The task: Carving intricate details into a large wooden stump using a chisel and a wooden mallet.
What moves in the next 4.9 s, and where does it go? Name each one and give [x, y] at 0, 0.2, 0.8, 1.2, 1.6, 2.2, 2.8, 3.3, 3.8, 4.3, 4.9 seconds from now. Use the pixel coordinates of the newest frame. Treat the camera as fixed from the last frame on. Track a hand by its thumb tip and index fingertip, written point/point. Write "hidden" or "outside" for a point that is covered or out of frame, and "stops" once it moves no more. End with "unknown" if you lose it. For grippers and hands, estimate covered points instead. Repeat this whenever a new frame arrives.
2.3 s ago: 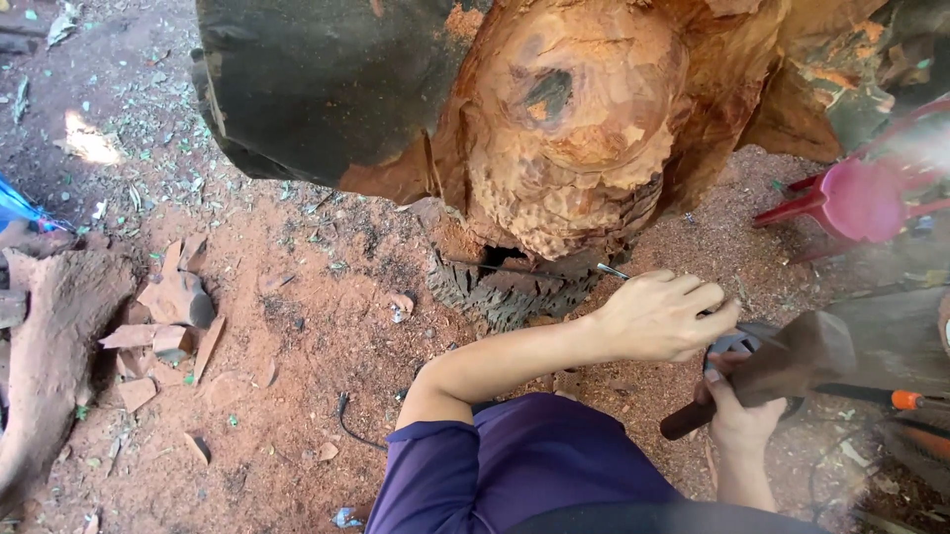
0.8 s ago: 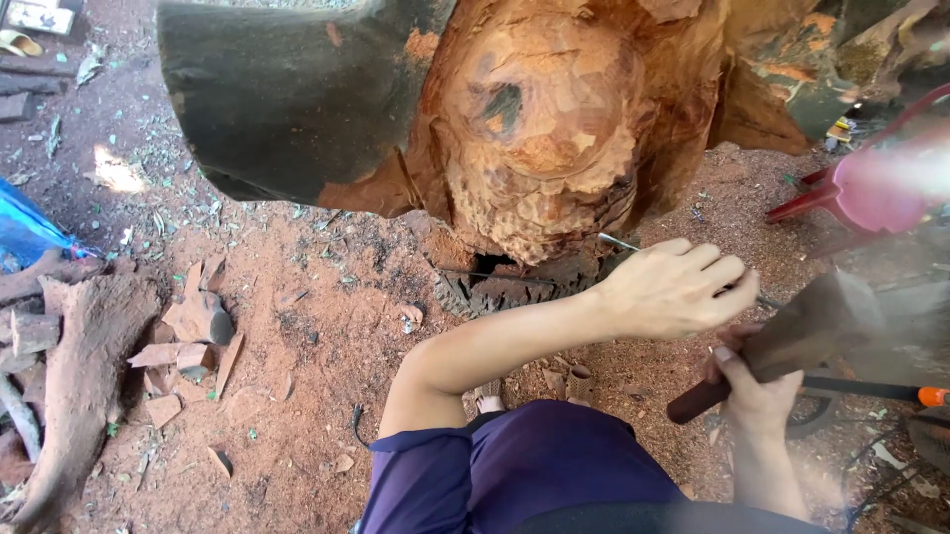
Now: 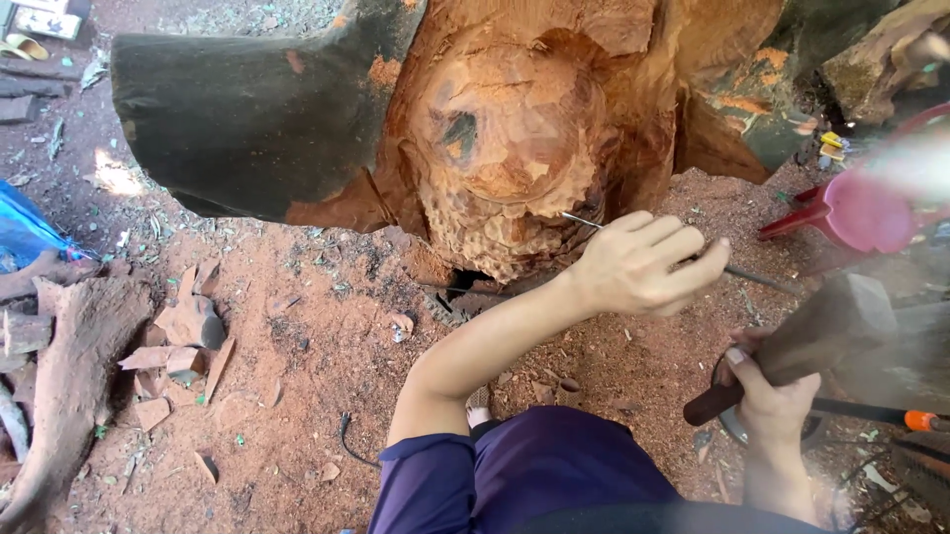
thin metal chisel: [680, 254] [684, 258] [662, 268] [655, 269] [566, 278] [489, 285] [494, 268] [504, 281] [505, 282] [546, 326] [539, 336]
dark wooden mallet: [794, 349] [797, 346] [838, 382] [824, 369] [841, 335] [782, 318] [692, 378] [506, 473] [484, 424] [532, 481] [628, 495]
left hand: [713, 271]/[724, 250] [713, 273]/[717, 258] [688, 275]/[693, 273] [683, 280]/[683, 276] [614, 318]/[649, 297] [504, 283]/[493, 281] [528, 250]/[520, 248] [536, 252]/[528, 251] [541, 251]/[530, 252] [568, 262]/[570, 259] [567, 270]/[570, 267]
right hand: [730, 350]/[737, 339] [730, 349]/[740, 337] [766, 349]/[783, 347] [760, 340]/[814, 320] [759, 332]/[785, 318] [731, 338]/[742, 313] [681, 412]/[694, 380] [553, 491]/[544, 439] [497, 452]/[517, 394] [565, 485]/[568, 417] [664, 506]/[641, 448]

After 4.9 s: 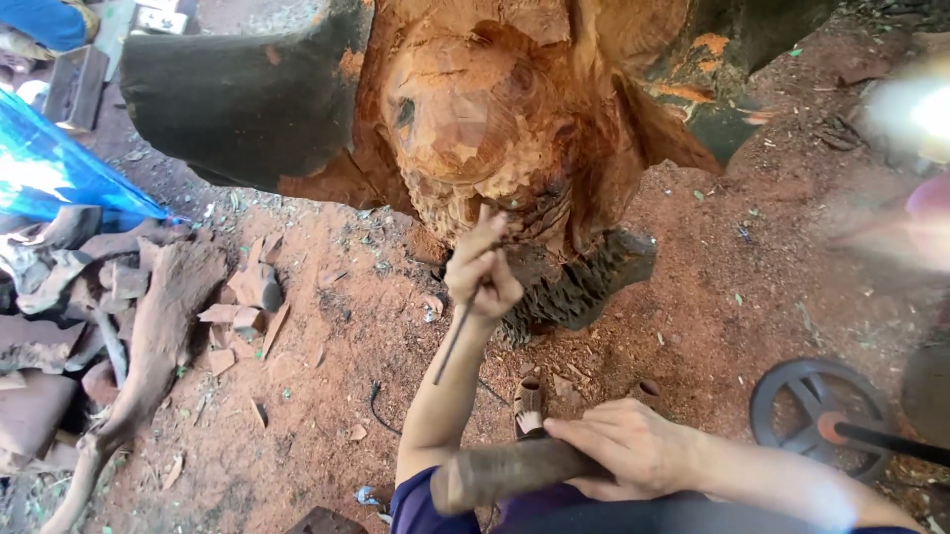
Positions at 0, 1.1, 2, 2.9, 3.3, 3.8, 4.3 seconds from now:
thin metal chisel: [465, 309] [524, 295] [582, 265] [607, 202] [604, 226] stops
dark wooden mallet: [534, 464] [592, 453] [778, 298] [699, 290] [697, 297] [696, 302] [703, 296]
left hand: [500, 252]/[497, 248] [523, 243]/[530, 242] [587, 277]/[608, 272] [624, 208]/[637, 191] [626, 246]/[626, 229] stops
right hand: [569, 480]/[552, 423] [613, 426]/[580, 385] [750, 330]/[762, 283] [660, 306]/[659, 284] [660, 311]/[658, 300] [652, 316]/[654, 305] [641, 310]/[653, 308]

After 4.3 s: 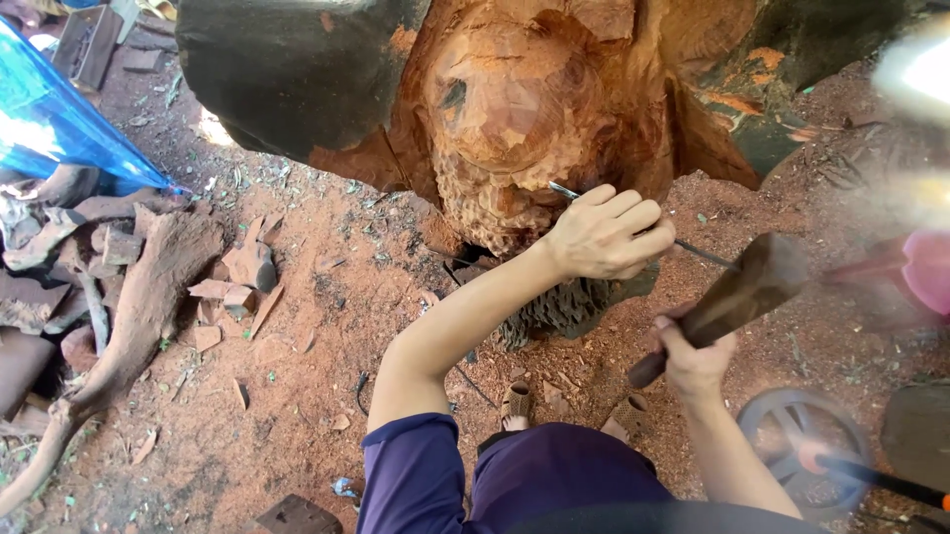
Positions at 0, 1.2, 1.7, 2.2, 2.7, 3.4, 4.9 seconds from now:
thin metal chisel: [643, 225] [642, 236] [647, 217] [632, 232] [617, 246] [600, 268] [464, 288]
dark wooden mallet: [721, 309] [791, 330] [815, 339] [772, 318] [760, 331] [738, 382] [664, 399]
left hand: [658, 249]/[658, 232] [668, 238]/[659, 237] [670, 224]/[660, 219] [665, 251]/[647, 240] [630, 273]/[636, 255] [602, 290]/[606, 267] [454, 287]/[463, 269]
right hand: [658, 318]/[671, 317] [708, 330]/[719, 329] [723, 325]/[746, 322] [706, 314]/[719, 316] [686, 319]/[699, 323] [663, 337]/[684, 338] [623, 407]/[635, 401]

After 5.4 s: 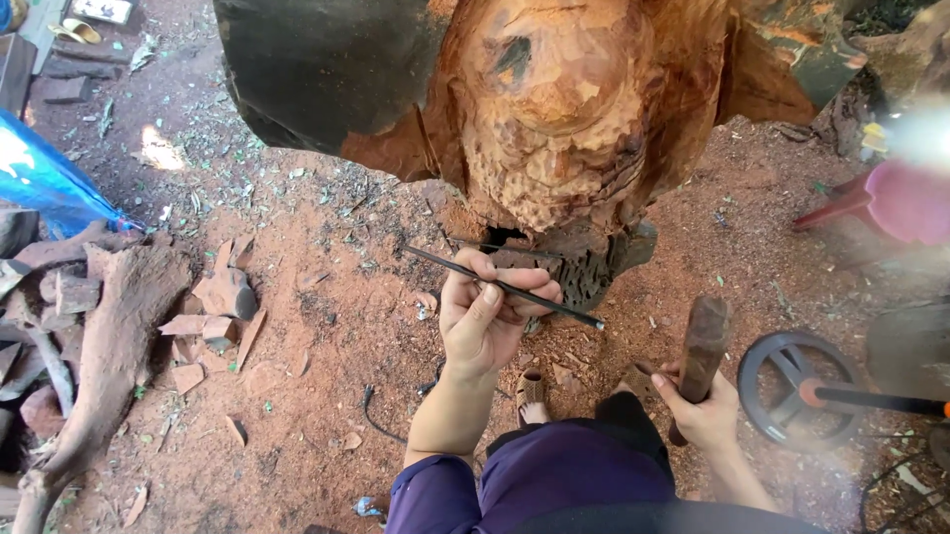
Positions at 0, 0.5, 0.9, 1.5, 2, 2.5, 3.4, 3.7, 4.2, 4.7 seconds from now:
thin metal chisel: [503, 286] [432, 267] [408, 214] [413, 164] [421, 168] [433, 198] [437, 214] [576, 241] [594, 200] [584, 189]
dark wooden mallet: [699, 363] [685, 341] [666, 354] [573, 376] [554, 366] [413, 355] [472, 356] [652, 347] [653, 340] [652, 311]
left hand: [493, 289]/[491, 278] [432, 267]/[433, 260] [439, 200]/[434, 201] [451, 156]/[447, 150] [458, 160]/[454, 152] [466, 181]/[458, 170] [454, 203]/[464, 198] [558, 232]/[585, 236] [597, 209]/[622, 195] [601, 207]/[620, 190]
right hand: [659, 377]/[669, 372] [654, 362]/[662, 352] [633, 379]/[648, 357] [542, 398]/[564, 373] [529, 388]/[551, 362] [431, 382]/[438, 336] [467, 393]/[484, 346] [623, 368]/[633, 316] [620, 344]/[617, 320] [621, 319]/[612, 305]

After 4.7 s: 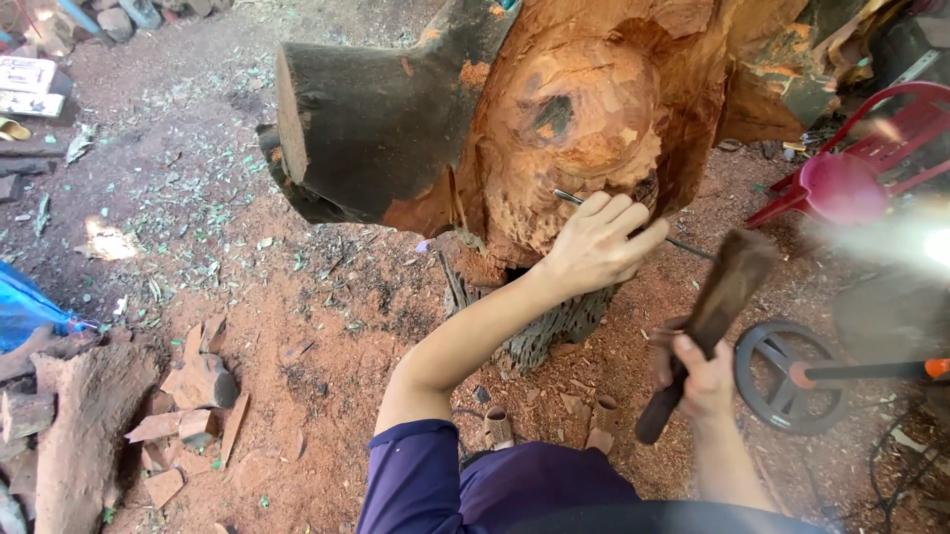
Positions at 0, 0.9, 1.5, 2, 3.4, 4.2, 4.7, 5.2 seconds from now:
thin metal chisel: [634, 225] [627, 245] [638, 267] [643, 297] [648, 241] [617, 261] [622, 285] [628, 248]
dark wooden mallet: [708, 329] [740, 366] [726, 359] [752, 355] [735, 324] [712, 369] [715, 350] [718, 348]
left hand: [654, 240]/[671, 222] [651, 273]/[650, 256] [655, 281]/[658, 268] [633, 302]/[662, 293] [680, 261]/[672, 247] [639, 293]/[640, 273] [642, 293]/[636, 281] [659, 273]/[652, 259]
right hand: [680, 342]/[665, 330] [662, 359]/[679, 344] [664, 362]/[674, 349] [692, 362]/[696, 351] [670, 338]/[682, 331] [632, 353]/[652, 343] [637, 354]/[655, 346] [654, 356]/[663, 348]

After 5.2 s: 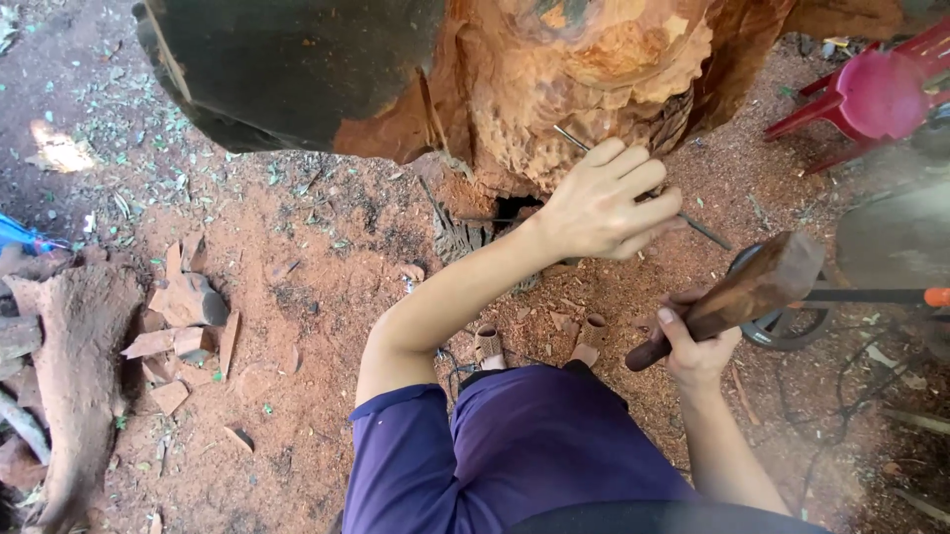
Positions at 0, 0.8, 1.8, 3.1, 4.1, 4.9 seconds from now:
thin metal chisel: [643, 187] [636, 178] [604, 193] [588, 200] [578, 233] [562, 263]
dark wooden mallet: [730, 300] [721, 281] [683, 304] [652, 336] [670, 323] [747, 308]
left hand: [678, 221]/[672, 201] [670, 214]/[667, 193] [632, 239]/[634, 218] [610, 249]/[605, 229] [587, 246]/[598, 236] [550, 268]/[536, 261]
right hand: [656, 306]/[668, 296] [653, 293]/[659, 287] [612, 295]/[621, 288] [594, 321]/[613, 307] [612, 314]/[628, 310] [715, 324]/[727, 314]

